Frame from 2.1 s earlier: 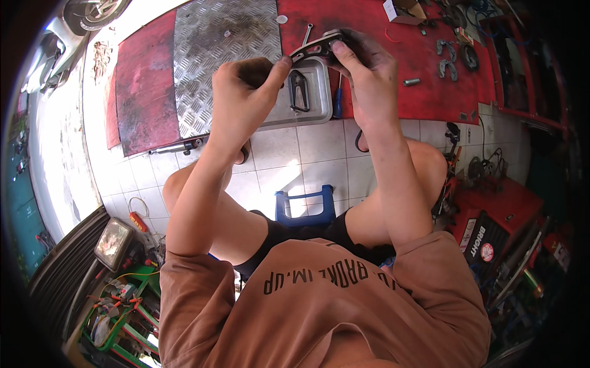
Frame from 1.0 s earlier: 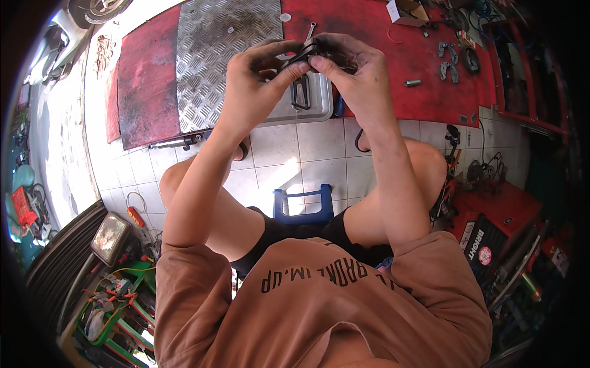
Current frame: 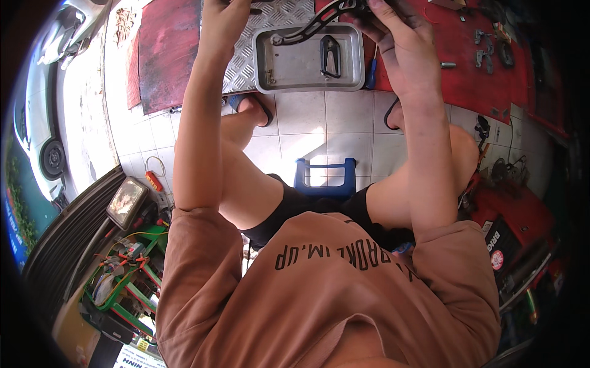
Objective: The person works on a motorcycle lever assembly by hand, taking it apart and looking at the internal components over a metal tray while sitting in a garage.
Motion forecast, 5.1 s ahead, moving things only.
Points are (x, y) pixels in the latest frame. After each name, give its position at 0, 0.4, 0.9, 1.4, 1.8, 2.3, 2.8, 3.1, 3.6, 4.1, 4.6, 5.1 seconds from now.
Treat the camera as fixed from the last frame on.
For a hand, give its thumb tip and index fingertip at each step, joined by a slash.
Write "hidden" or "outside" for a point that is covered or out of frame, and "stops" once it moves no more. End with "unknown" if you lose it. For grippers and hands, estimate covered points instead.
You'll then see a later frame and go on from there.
black motorcycle lever assembly: (336, 11) (398, 6) outside outside outside outside (352, 5) (355, 1) (347, 9) (341, 13) (347, 15) (351, 10)
left hand: outside (269, 66)/(265, 62) (267, 71)/(265, 68) (265, 66)/(264, 65) (266, 73)/(265, 74) outside (345, 10)/outside (346, 13)/outside (347, 25)/(337, 3) (341, 34)/(333, 11) (342, 27)/(339, 11) (348, 27)/(346, 11)
right hand: outside (411, 4)/(403, 2) (421, 9)/(413, 7) (415, 7)/(407, 5) (419, 8)/(410, 4) (404, 4)/(394, 2) (374, 5)/(369, 2) (362, 4)/(362, 0) (358, 5)/outside (346, 17)/(349, 5) (351, 21)/(355, 7) (354, 16)/(357, 7)

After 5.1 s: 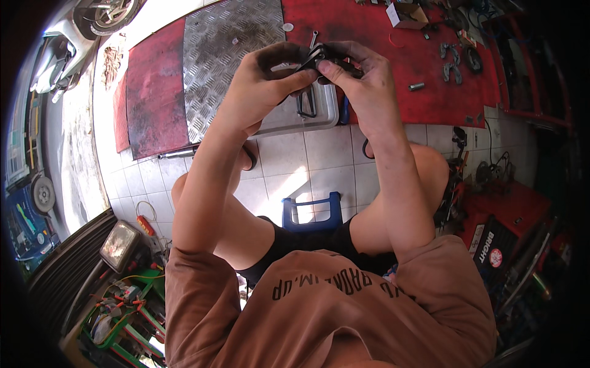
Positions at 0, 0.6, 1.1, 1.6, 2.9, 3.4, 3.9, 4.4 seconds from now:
black motorcycle lever assembly: (315, 58) (313, 63) (314, 64) (313, 65) (305, 74) (326, 55) (334, 53) (335, 51)
left hand: (314, 75)/(312, 59) (310, 72)/(308, 60) (309, 82)/(308, 60) (304, 82)/(311, 63) (281, 52)/(280, 41) (243, 119)/(246, 114) (248, 127)/(247, 124) (243, 122)/(246, 116)
right hand: (318, 63)/(321, 53) (320, 69)/(323, 60) (317, 74)/(322, 59) (313, 82)/(320, 61) (323, 64)/(323, 60) (350, 47)/(341, 45) (359, 47)/(352, 43) (362, 46)/(353, 43)

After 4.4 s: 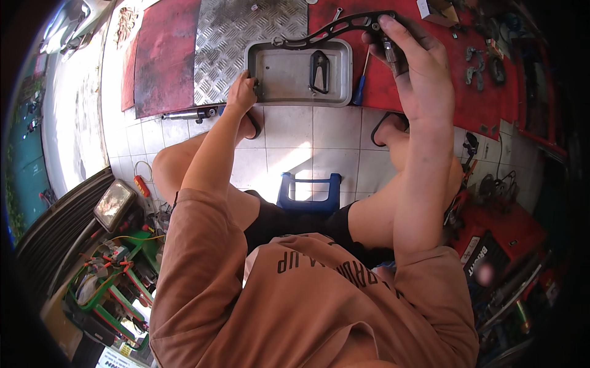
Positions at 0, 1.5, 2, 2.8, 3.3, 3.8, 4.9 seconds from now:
black motorcycle lever assembly: (358, 22) (364, 25) (370, 31) (330, 62) (349, 63) (362, 51) (351, 54)
left hand: (251, 90)/(256, 84) (255, 91)/(255, 92) (257, 88)/(256, 85) (336, 38)/(338, 23) (340, 51)/(352, 42) (348, 54)/(359, 39) (342, 65)/(350, 40)
right hand: (387, 22)/(378, 18) (389, 24)/(381, 19) (391, 30)/(384, 24) (343, 53)/(340, 45) (345, 49)/(347, 42) (359, 52)/(366, 41) (349, 61)/(358, 41)

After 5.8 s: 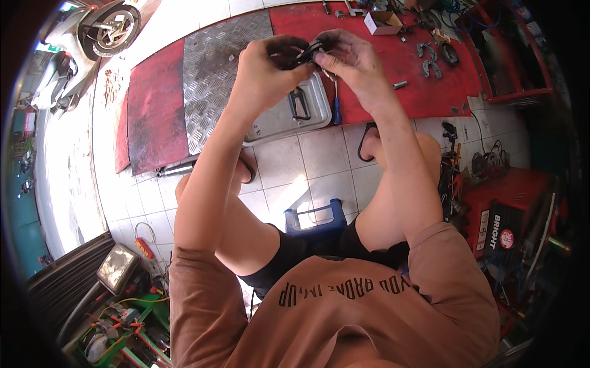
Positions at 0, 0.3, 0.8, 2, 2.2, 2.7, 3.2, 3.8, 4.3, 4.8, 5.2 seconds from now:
left hand: (307, 68)/(303, 52) (309, 66)/(307, 47) (305, 57)/(309, 36) (304, 61)/(311, 42) (303, 61)/(312, 43) (302, 65)/(308, 48) (304, 66)/(313, 46) (303, 64)/(315, 44) (301, 64)/(310, 46) (303, 60)/(308, 39) (303, 61)/(311, 34)
right hand: (314, 58)/(317, 45) (317, 59)/(322, 43) (321, 63)/(328, 38) (317, 64)/(331, 42) (315, 67)/(327, 45) (317, 69)/(329, 47) (319, 71)/(331, 49) (318, 69)/(331, 46) (316, 68)/(330, 46) (316, 64)/(320, 34) (318, 61)/(322, 34)

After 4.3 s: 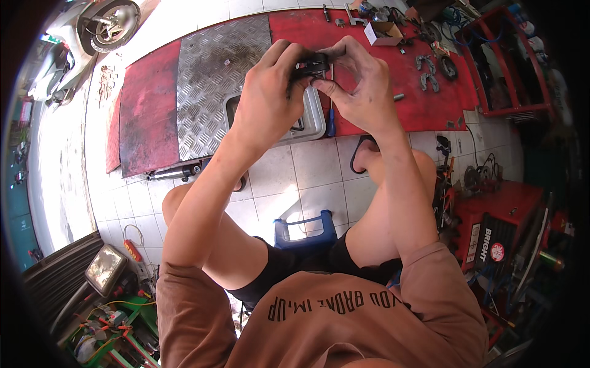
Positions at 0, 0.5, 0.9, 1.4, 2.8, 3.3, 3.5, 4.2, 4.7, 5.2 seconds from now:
black motorcycle lever assembly: (313, 66) (311, 63) (311, 59) (314, 63) (312, 68) (311, 60) (312, 65) (314, 67) (311, 64) (301, 81)
left hand: (298, 76)/(309, 58) (301, 73)/(308, 51) (300, 73)/(311, 44) (301, 75)/(313, 48) (306, 76)/(311, 59) (309, 71)/(305, 54) (307, 73)/(304, 56) (310, 79)/(309, 63) (306, 70)/(308, 48) (292, 76)/(306, 64)
right hand: (314, 82)/(331, 59) (315, 77)/(322, 45) (317, 73)/(323, 45) (320, 72)/(324, 48) (314, 76)/(328, 55) (315, 68)/(314, 59) (318, 69)/(315, 60) (320, 71)/(320, 65) (323, 66)/(318, 60) (308, 77)/(305, 71)

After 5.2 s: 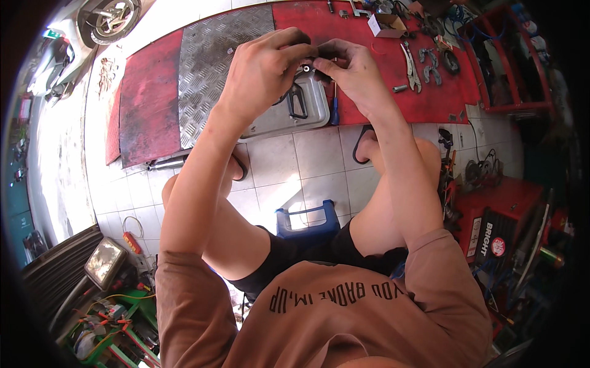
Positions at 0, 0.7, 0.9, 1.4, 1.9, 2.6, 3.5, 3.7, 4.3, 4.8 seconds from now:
black motorcycle lever assembly: (308, 64) (314, 53) (319, 53) (323, 60) (321, 60) (323, 52) (324, 49) (323, 47) (323, 46) (330, 48)
small silver bolt: hidden hidden hidden hidden (318, 45) (268, 19) hidden hidden hidden hidden
left hand: (300, 59)/(314, 47) (271, 31)/(281, 34) (305, 47)/(313, 42) (312, 67)/(318, 52) (312, 63)/(310, 51) (268, 21)/(277, 29) (321, 66)/(316, 52) (315, 65)/(313, 55) (318, 51)/(313, 63) (323, 54)/(319, 59)
right hand: (315, 61)/(312, 55) (327, 46)/(325, 48) (326, 47)/(323, 46) (326, 50)/(322, 49) (325, 54)/(323, 54) (339, 46)/(334, 47) (338, 47)/(330, 45) (340, 49)/(328, 43) (339, 48)/(330, 43) (341, 47)/(335, 43)

